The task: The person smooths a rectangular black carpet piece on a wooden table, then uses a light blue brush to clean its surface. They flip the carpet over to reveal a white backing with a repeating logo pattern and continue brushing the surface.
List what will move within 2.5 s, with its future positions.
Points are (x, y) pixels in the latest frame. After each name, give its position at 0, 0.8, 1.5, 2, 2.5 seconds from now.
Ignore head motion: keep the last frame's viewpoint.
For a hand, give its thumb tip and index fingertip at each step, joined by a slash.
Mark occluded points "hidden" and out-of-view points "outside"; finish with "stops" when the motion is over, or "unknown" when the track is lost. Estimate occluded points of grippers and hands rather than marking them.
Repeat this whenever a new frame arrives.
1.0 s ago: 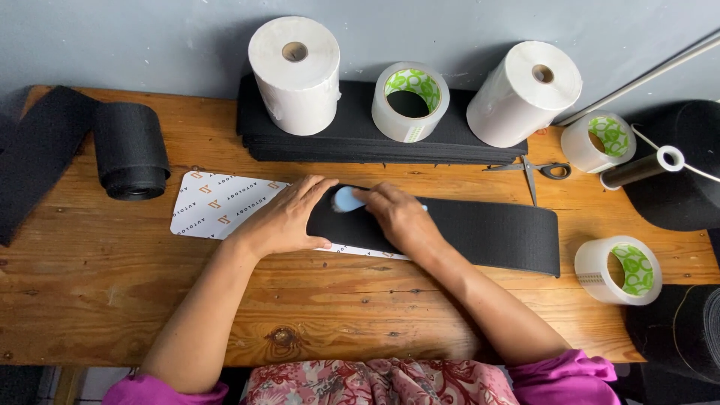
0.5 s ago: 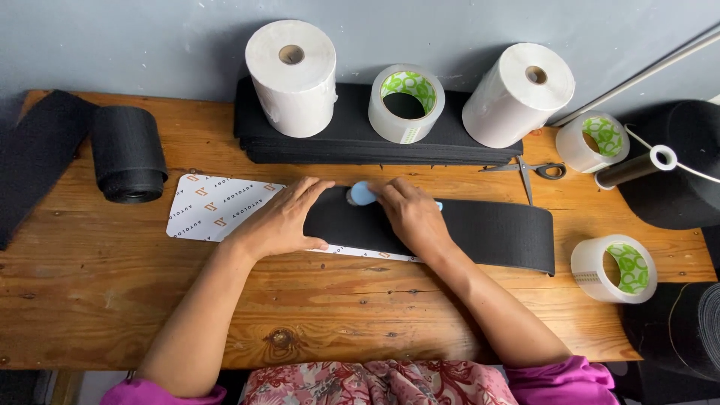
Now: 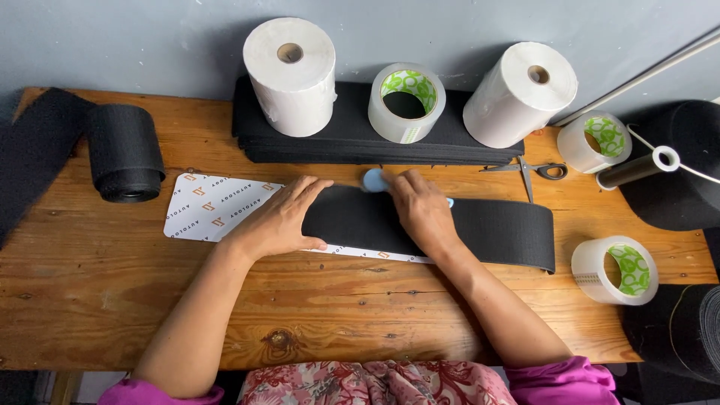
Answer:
light blue brush: (377, 180) (349, 214) (363, 192) (351, 182) (373, 170)
left hand: (326, 252)/(329, 184) (326, 249)/(327, 180) (327, 245)/(331, 191) (327, 243)/(327, 205) (326, 242)/(327, 204)
right hand: (390, 188)/(386, 181) (364, 219)/(358, 211) (378, 198)/(381, 192) (370, 191)/(363, 179) (387, 178)/(381, 170)

